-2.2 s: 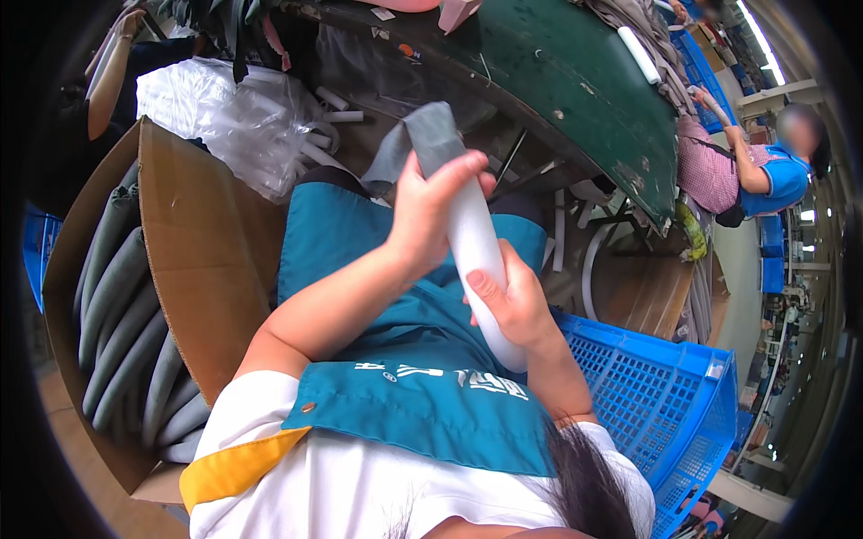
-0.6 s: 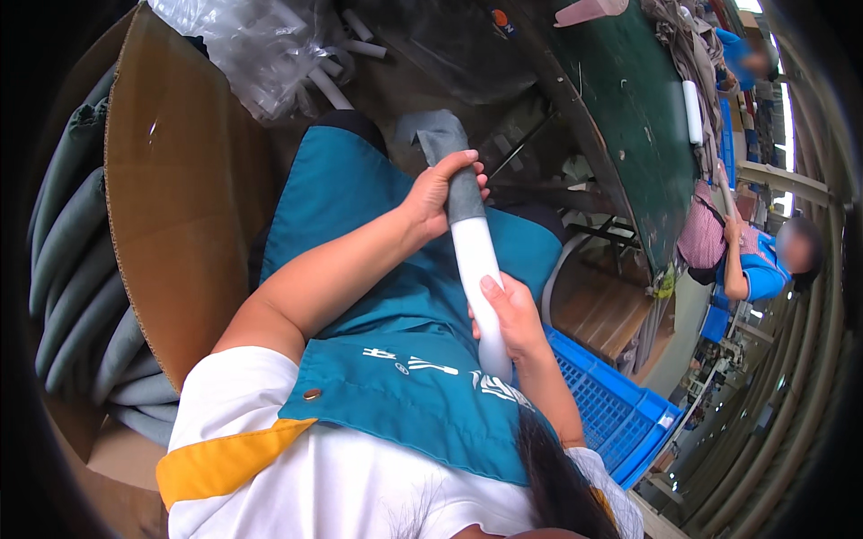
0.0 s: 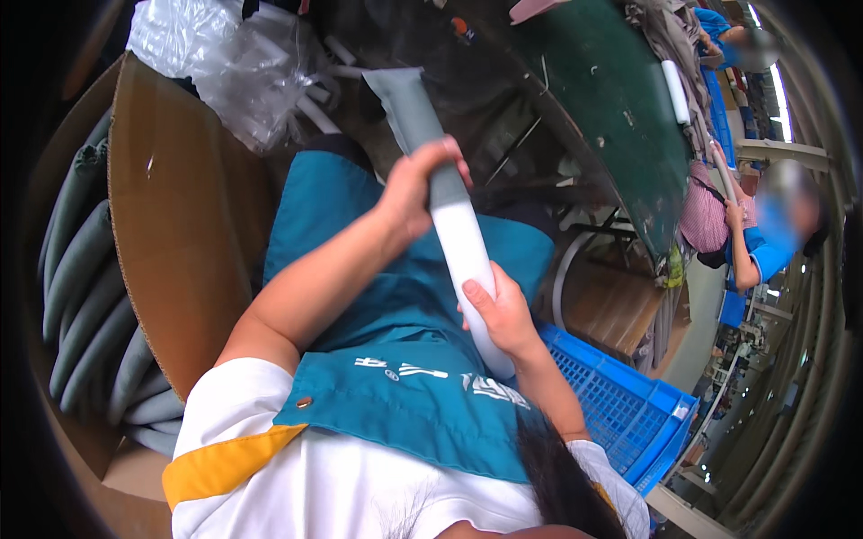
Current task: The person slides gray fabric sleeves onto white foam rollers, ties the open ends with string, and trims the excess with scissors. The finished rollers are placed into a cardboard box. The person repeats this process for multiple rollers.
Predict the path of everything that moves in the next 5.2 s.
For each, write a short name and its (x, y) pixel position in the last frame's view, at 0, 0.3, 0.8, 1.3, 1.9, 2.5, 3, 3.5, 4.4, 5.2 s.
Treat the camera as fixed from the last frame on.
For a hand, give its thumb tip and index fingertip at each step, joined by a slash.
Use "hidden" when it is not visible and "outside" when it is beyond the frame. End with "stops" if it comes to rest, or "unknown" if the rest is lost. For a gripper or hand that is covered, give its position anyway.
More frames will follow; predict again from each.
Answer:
white foam roller: (464, 249) (475, 229) (464, 253) (471, 270) (482, 300) (504, 305) (500, 302) (502, 307) (572, 328) (547, 195)
gray fabric sleeve: (415, 128) (431, 108) (444, 112) (438, 137) (451, 153) (474, 130) (478, 124) (465, 148) (499, 170) outside
left hand: (457, 151)/(461, 159) (459, 150)/(472, 155) (486, 166)/(467, 148) (462, 78)/(459, 86) (451, 44)/(466, 63) (480, 76)/(493, 85) (497, 117)/(503, 126) (469, 88)/(487, 103) (522, 90)/(539, 75) outside
right hand: (467, 277)/(463, 270) (476, 251)/(466, 256) (466, 256)/(447, 255) (479, 284)/(451, 275) (494, 295)/(463, 278) (518, 296)/(483, 264) (510, 282)/(482, 264) (503, 279)/(480, 258) (545, 292)/(529, 244) (432, 112)/(475, 26)

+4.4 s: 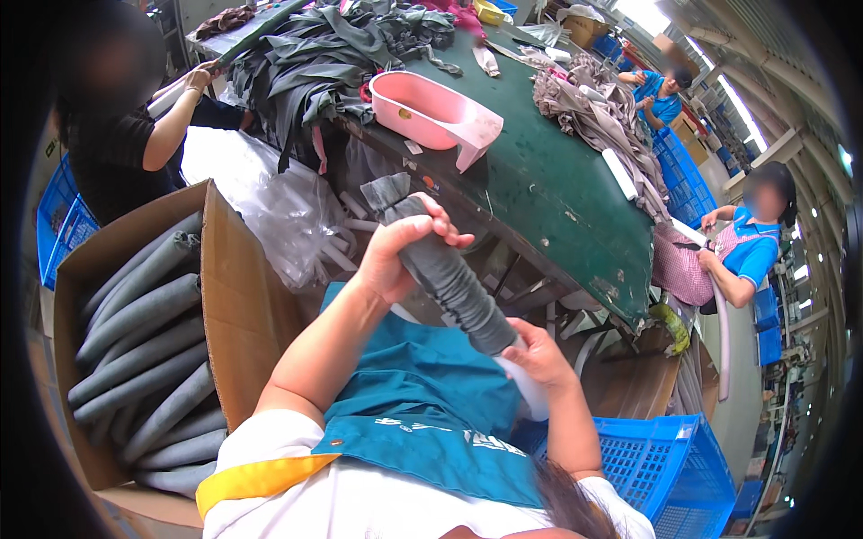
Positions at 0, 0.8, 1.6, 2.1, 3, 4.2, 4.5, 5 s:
white foam roller: (516, 367) (465, 276) (434, 284) (471, 324) (422, 280) (453, 294) (450, 299) (457, 305)
gray fabric sleeve: (438, 269) (373, 174) (343, 186) (373, 187) (426, 197) (453, 244) (452, 249) (470, 276)
left hand: (421, 219)/(436, 209) (355, 130)/(356, 141) (304, 112)/(314, 126) (329, 109)/(335, 119) (448, 192)/(435, 166) (464, 263)/(459, 242) (456, 275)/(456, 250) (457, 287)/(462, 262)
right hand: (502, 353)/(490, 326) (397, 243)/(418, 185) (362, 244)/(380, 218) (424, 277)/(437, 245) (410, 287)/(426, 263) (479, 240)/(480, 233) (477, 279)/(474, 260) (476, 312)/(459, 275)

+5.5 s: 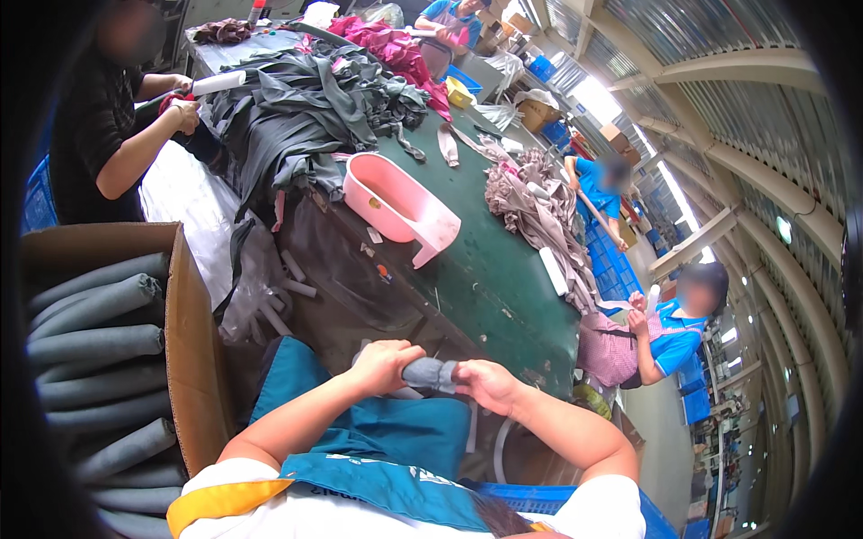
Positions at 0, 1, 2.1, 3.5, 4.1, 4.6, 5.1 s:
white foam roller: (402, 389) (418, 389) (425, 388) (429, 389) (432, 374) (497, 394) (559, 393)
gray fabric sleeve: (430, 375) (428, 379) (431, 381) (430, 384) (435, 339) (396, 281) (451, 361)
left hand: (413, 380)/(422, 360) (414, 384)/(418, 365) (422, 393)/(423, 370) (440, 396)/(442, 374) (437, 357)/(432, 334) (374, 228)/(367, 220) (403, 370)/(414, 341)
right hand: (453, 374)/(438, 369) (452, 387)/(453, 375) (445, 387)/(452, 388) (430, 389)/(439, 405) (456, 343)/(469, 361) (429, 353)/(451, 288) (493, 374)/(496, 351)

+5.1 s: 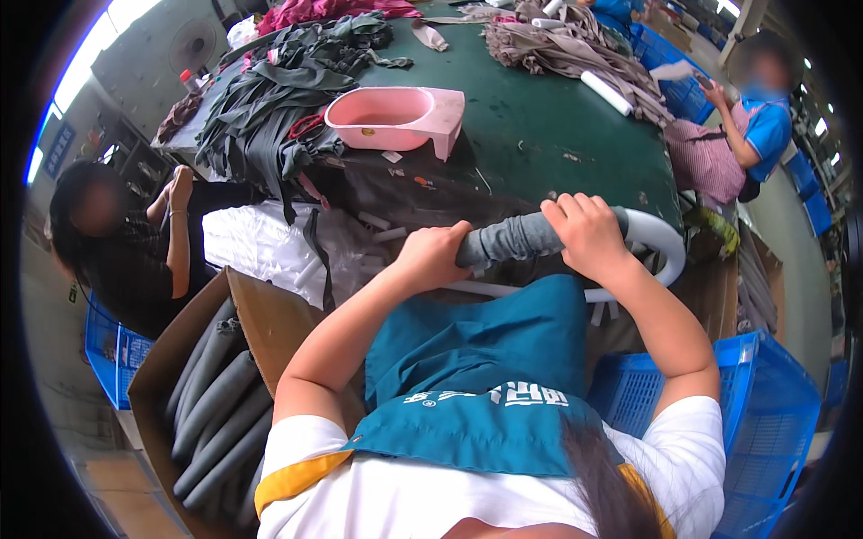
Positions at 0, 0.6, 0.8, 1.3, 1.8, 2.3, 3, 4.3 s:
white foam roller: (650, 232) (667, 251) (647, 253) (607, 266) (604, 261) (579, 225) (548, 238) (503, 288)
gray fabric sleeve: (512, 239) (506, 241) (494, 264) (469, 281) (451, 292) (438, 237) (418, 253) (425, 323)
left hand: (468, 270)/(467, 236) (399, 286)/(401, 254) (411, 304)/(409, 267) (368, 335)/(366, 305) (327, 347)/(326, 318) (373, 281)/(375, 239) (357, 299)/(355, 254) (385, 375)/(389, 332)
right hand: (568, 233)/(555, 208) (619, 217)/(616, 202) (566, 238)/(560, 226) (613, 248)/(614, 237) (621, 238)/(622, 226) (572, 212)/(569, 199) (545, 245)/(550, 219) (522, 281)/(519, 269)

